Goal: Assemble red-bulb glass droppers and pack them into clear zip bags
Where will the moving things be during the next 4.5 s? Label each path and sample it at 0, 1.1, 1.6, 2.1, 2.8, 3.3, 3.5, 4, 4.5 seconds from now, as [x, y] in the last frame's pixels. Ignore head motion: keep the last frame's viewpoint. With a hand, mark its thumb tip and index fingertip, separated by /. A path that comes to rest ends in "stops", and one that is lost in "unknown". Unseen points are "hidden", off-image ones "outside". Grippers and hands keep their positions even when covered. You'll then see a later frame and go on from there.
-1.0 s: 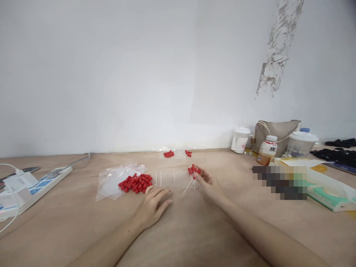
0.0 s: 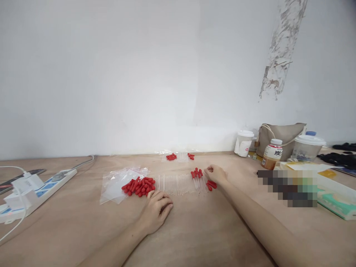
red rubber bulb: hidden [221, 179] [220, 178] [205, 173] [187, 199] [187, 202] [187, 204] [187, 206] [187, 209]
clear glass tube: hidden [176, 184] [176, 183] [168, 195] [174, 199] [176, 201] [176, 203] [177, 205] [178, 209]
left hand: [171, 204]/[174, 207] [178, 176]/[173, 177] [178, 174]/[175, 176] [164, 197]/[168, 200] [168, 202]/[175, 199] [169, 206]/[178, 201] [170, 207]/[180, 201] [171, 209]/[180, 203] [173, 211]/[183, 206]
right hand: [204, 168]/[206, 171] [214, 177]/[215, 180] [214, 176]/[214, 179] [205, 176]/[202, 172] [188, 201]/[181, 198] [185, 206]/[181, 204] [185, 207]/[181, 205] [185, 208]/[183, 208] [183, 212]/[182, 211]

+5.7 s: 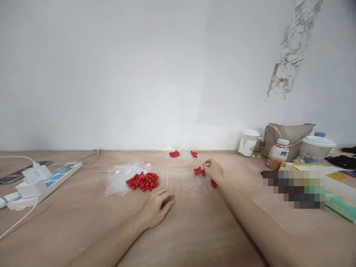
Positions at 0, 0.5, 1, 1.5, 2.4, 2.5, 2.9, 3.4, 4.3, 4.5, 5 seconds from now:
red rubber bulb: hidden hidden [216, 182] [217, 182] [208, 171] [199, 180] [186, 197] [187, 199] [189, 203] stops
clear glass tube: hidden hidden hidden [167, 181] [172, 194] [171, 194] [174, 196] [177, 199] [179, 203] stops
left hand: [173, 201]/[176, 198] [173, 201]/[176, 201] [165, 185]/[162, 185] [170, 175]/[165, 174] [168, 196]/[173, 195] [168, 196]/[174, 195] [170, 197]/[175, 197] [172, 202]/[179, 200] [173, 203]/[179, 202] [174, 204]/[180, 204] [177, 205]/[181, 208]
right hand: [204, 164]/[205, 164] [209, 166]/[210, 169] [213, 181]/[218, 187] [214, 182]/[221, 185] [208, 174]/[205, 172] [201, 181]/[196, 181] [188, 201]/[185, 200] [187, 203]/[181, 202] [186, 207]/[184, 207] stops

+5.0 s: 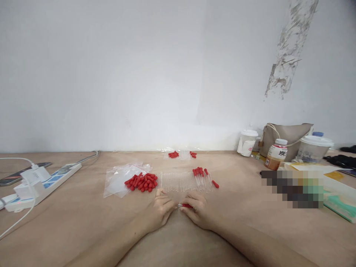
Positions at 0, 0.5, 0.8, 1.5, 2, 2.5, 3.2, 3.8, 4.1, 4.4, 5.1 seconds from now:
red rubber bulb: [187, 206] [187, 203] [191, 200] [219, 164] [211, 174] stops
clear glass tube: [178, 205] [177, 203] [178, 201] [220, 174] [216, 182] stops
red rubber bulb: [215, 184] [215, 184] [215, 184] [215, 184] [215, 184] [215, 184] [216, 182] [202, 178] [189, 197] [188, 198] [188, 201]
clear glass tube: hidden hidden hidden hidden hidden hidden [163, 181] [176, 183] [178, 197] [178, 198] [179, 201]
left hand: [175, 206]/[179, 208] [175, 204]/[180, 203] [172, 203]/[175, 203] [172, 202]/[176, 195] [172, 203]/[175, 199] [166, 196]/[167, 192] [162, 175]/[159, 175] [171, 184]/[172, 187] [169, 197]/[177, 198] [170, 198]/[176, 200] [170, 202]/[180, 201]
right hand: [183, 208]/[181, 208] [183, 208]/[180, 201] [189, 205]/[187, 203] [215, 163]/[215, 165] [213, 171]/[216, 173] [215, 183]/[219, 187] [214, 179]/[221, 185] [200, 175]/[200, 180] [189, 199]/[185, 199] [189, 200]/[184, 199] [188, 203]/[183, 206]

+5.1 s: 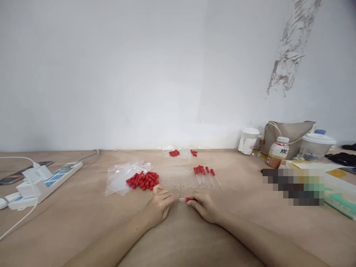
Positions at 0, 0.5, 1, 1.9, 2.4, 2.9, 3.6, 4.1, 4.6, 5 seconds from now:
red rubber bulb: [190, 199] [191, 202] [190, 203] [209, 161] [213, 167] [215, 171] stops
clear glass tube: [181, 199] [181, 201] [181, 202] [202, 176] [215, 177] hidden hidden hidden hidden [218, 180]
clear glass tube: hidden hidden hidden hidden hidden hidden hidden [215, 180] [203, 188] [190, 197]
left hand: [171, 200]/[181, 200] [174, 201]/[183, 200] [176, 201]/[183, 203] [174, 197]/[179, 191] [172, 197]/[176, 197] [173, 198]/[176, 198] [173, 198]/[176, 199] [173, 198]/[176, 198] [166, 188]/[166, 189] [178, 178]/[175, 177]
right hand: [189, 201]/[185, 204] [189, 204]/[185, 203] [187, 205]/[185, 205] [207, 163]/[205, 158] [210, 169]/[212, 168] [214, 177]/[216, 179] [215, 178]/[215, 181] [215, 179]/[217, 184] unknown

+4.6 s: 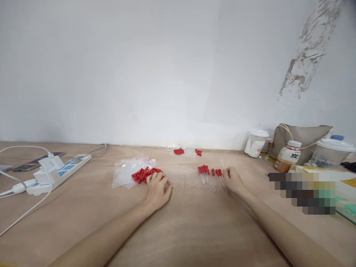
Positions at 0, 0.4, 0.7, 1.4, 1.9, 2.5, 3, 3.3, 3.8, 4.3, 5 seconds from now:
clear glass tube: [207, 187] [194, 195] [194, 193] [194, 191] [196, 189] [190, 190] [189, 197] [189, 197] [190, 200] [212, 176] [216, 179]
red rubber bulb: hidden hidden hidden [160, 170] [174, 180] [178, 190] [180, 197] [180, 197] [181, 199] [207, 168] [214, 170]
left hand: [170, 185]/[170, 185] [182, 175]/[179, 175] [185, 172]/[182, 172] [164, 171]/[162, 174] [172, 178]/[175, 179] [177, 192]/[182, 189] [182, 198]/[185, 202] [182, 198]/[184, 202] [184, 202]/[184, 203] [176, 194]/[180, 183] [177, 196]/[181, 193]

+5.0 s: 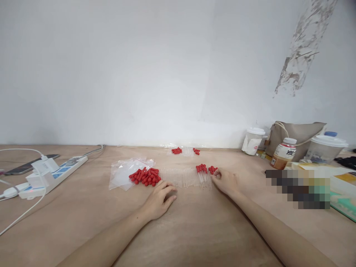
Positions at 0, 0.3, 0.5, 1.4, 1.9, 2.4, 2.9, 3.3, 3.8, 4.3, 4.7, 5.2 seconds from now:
red rubber bulb: hidden hidden hidden [148, 176] [164, 176] [178, 196] [177, 192] [179, 198] [178, 198] [178, 199] [178, 196] [219, 163]
clear glass tube: hidden hidden hidden hidden [199, 183] [192, 188] [189, 193] [188, 197] [187, 198] [187, 198] [186, 196] [223, 174]
left hand: [175, 196]/[179, 193] [175, 196]/[178, 195] [175, 196]/[178, 196] [154, 174]/[150, 176] [160, 179]/[161, 181] [180, 198]/[183, 197] [180, 195]/[181, 195] [182, 197]/[183, 202] [182, 200]/[182, 203] [182, 200]/[181, 203] [179, 197]/[182, 197] [174, 198]/[174, 201]
right hand: [215, 175]/[216, 177] [215, 178]/[216, 182] [215, 179]/[216, 183] [208, 178]/[209, 181] [204, 184]/[197, 180] [198, 190]/[194, 191] [195, 194]/[189, 194] [195, 195]/[187, 196] [193, 197]/[191, 201] [190, 198]/[191, 204] [190, 197]/[189, 201] [221, 169]/[221, 174]

